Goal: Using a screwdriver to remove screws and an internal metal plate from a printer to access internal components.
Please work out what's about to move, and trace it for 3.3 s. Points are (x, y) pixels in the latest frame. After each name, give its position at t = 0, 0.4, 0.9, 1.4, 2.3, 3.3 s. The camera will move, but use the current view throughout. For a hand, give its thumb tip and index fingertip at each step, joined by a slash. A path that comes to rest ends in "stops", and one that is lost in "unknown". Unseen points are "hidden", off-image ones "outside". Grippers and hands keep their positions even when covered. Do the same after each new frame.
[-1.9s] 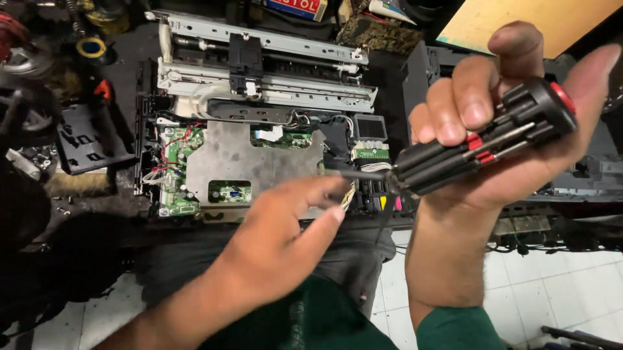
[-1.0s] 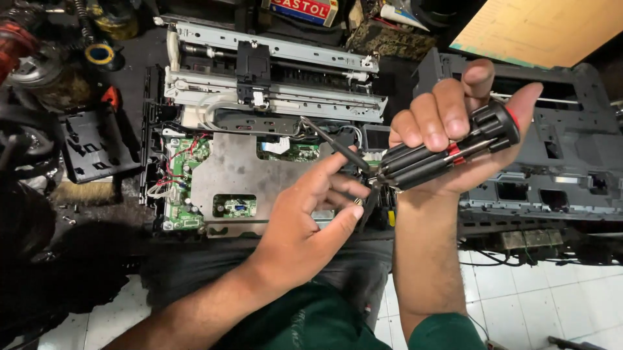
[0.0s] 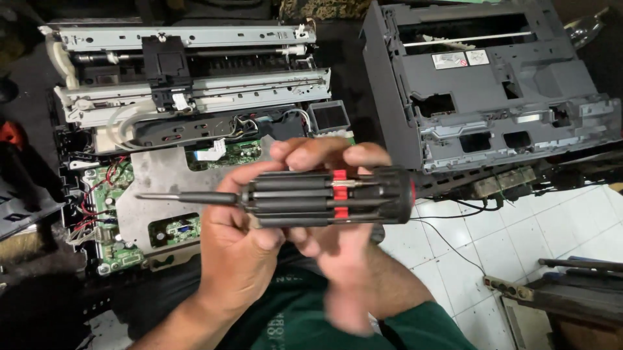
black and red multi-bit screwdriver: (316, 198) (392, 221) (285, 188) (148, 196) (33, 218) (110, 202)
left hand: (284, 235)/(279, 170) (303, 300)/(308, 256) (103, 307)/(36, 279) (100, 294)/(57, 279) (115, 277)/(92, 261) (130, 267)/(120, 264)
right hand: (310, 284)/(352, 160) (438, 198)/(410, 188) (302, 159)/(276, 157) (118, 212)/(124, 194) outside/(7, 234) outside

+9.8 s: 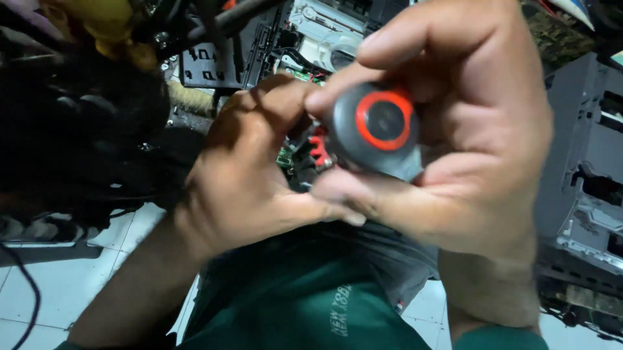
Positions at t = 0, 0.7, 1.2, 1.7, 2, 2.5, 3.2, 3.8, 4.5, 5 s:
black and red multi-bit screwdriver: hidden (394, 150) (395, 122) (380, 117) (345, 112) (400, 122) (577, 209) (414, 242) (398, 222) (399, 225)
metal shield plate with cutouts: hidden (339, 183) (339, 183) (339, 183) (339, 183) (339, 183) (339, 183) (339, 183) (371, 144) (370, 146)
left hand: (355, 212)/(321, 105) (302, 175)/(277, 139) (284, 151)/(277, 115) (315, 173)/(305, 163) (320, 170)/(287, 176) (316, 160)/(314, 165) (287, 159)/(293, 146) (295, 145)/(290, 128) (311, 134)/(309, 122) (310, 136)/(310, 123)

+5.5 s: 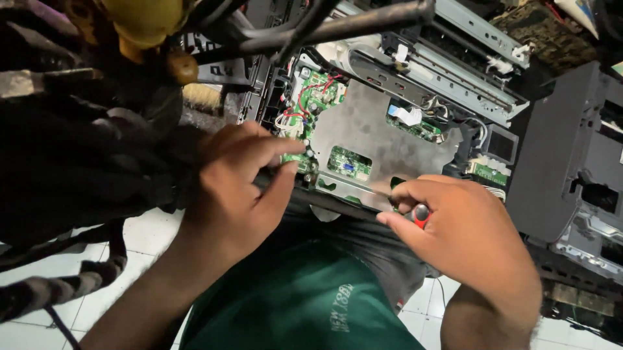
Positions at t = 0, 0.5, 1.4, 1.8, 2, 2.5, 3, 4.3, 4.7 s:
black and red multi-bit screwdriver: (419, 215) (563, 179) (417, 125) (477, 112) (511, 135) (568, 129) (462, 168) (403, 150) (406, 159)
left hand: (292, 160)/(300, 151) (367, 221)/(380, 196) (358, 175)/(370, 168) (366, 179)/(393, 180) (384, 199)/(411, 203) (298, 126)/(394, 149) (349, 181)/(355, 160) (333, 177)/(329, 165) (332, 179)/(329, 166)
right hand: (389, 214)/(388, 203) (468, 188)/(482, 155) (382, 22)/(424, 11) outside (613, 36)/outside outside (605, 154)/outside (463, 130)/(548, 102) (449, 155)/(533, 112)

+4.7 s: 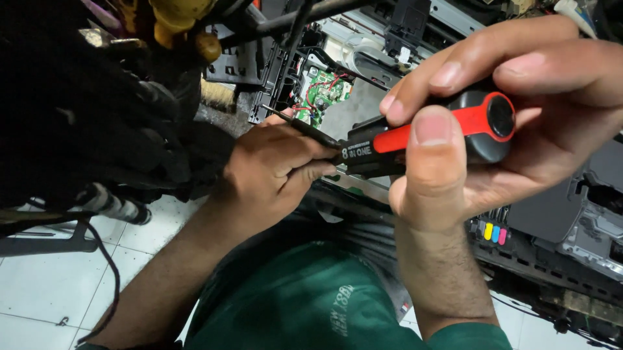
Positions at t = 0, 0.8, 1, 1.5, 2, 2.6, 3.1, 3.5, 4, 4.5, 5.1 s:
black and red multi-bit screwdriver: (404, 138) (400, 147) (393, 142) (421, 132) (430, 147) (400, 102) (358, 140) (448, 147) (411, 189) (342, 213) (370, 187)
left hand: (337, 167)/(335, 155) (334, 167)/(329, 160) (331, 165)/(324, 159) (321, 164)/(317, 127) (341, 176)/(349, 138) (335, 181)/(341, 134) (321, 159)/(311, 164) (329, 157)/(330, 129) (340, 180)/(337, 166) (319, 162)/(335, 149) (342, 171)/(333, 159)
right hand: (434, 115)/(502, 75) (441, 121)/(505, 50) (449, 127)/(513, 46) (454, 125)/(517, 25) (455, 181)/(471, 31) (400, 140)/(386, 27) (383, 213)/(372, 93) (555, 134)/(517, 78) (600, 197)/(441, 49) (488, 275)/(369, 178) (344, 204)/(375, 133)

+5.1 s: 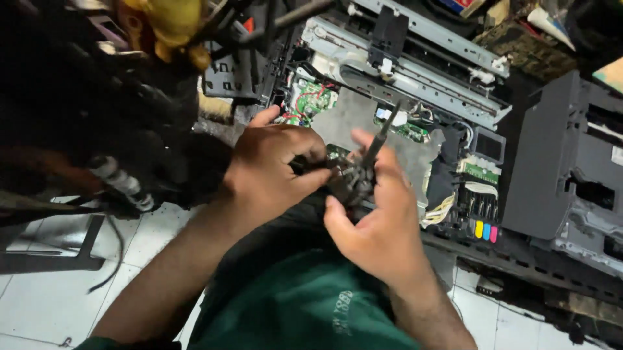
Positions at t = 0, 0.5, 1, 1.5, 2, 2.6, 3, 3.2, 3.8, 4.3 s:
black and red multi-bit screwdriver: (357, 187) (452, 250) (435, 266) (426, 257) (420, 256) (460, 265) (528, 275) (537, 270) (533, 254) (543, 254)
metal shield plate with cutouts: (360, 131) (360, 131) (360, 131) (382, 123) (396, 128) (484, 145) outside outside outside outside
left hand: (332, 173)/(322, 162) (285, 156)/(296, 152) (310, 170)/(314, 160) (322, 178)/(318, 155) (318, 170)/(315, 153) (360, 178)/(360, 167) (471, 146)/(477, 146) (485, 139)/(488, 135) (495, 128)/(481, 139) (476, 129)/(471, 138)
right hand: (333, 203)/(359, 136) (439, 237)/(444, 207) (417, 244)/(434, 204) (430, 220)/(426, 210) (416, 228)/(425, 218) (467, 244)/(475, 237) (550, 256)/(563, 257) (561, 248)/(579, 251) (559, 237)/(577, 238) (562, 240)/(593, 243)

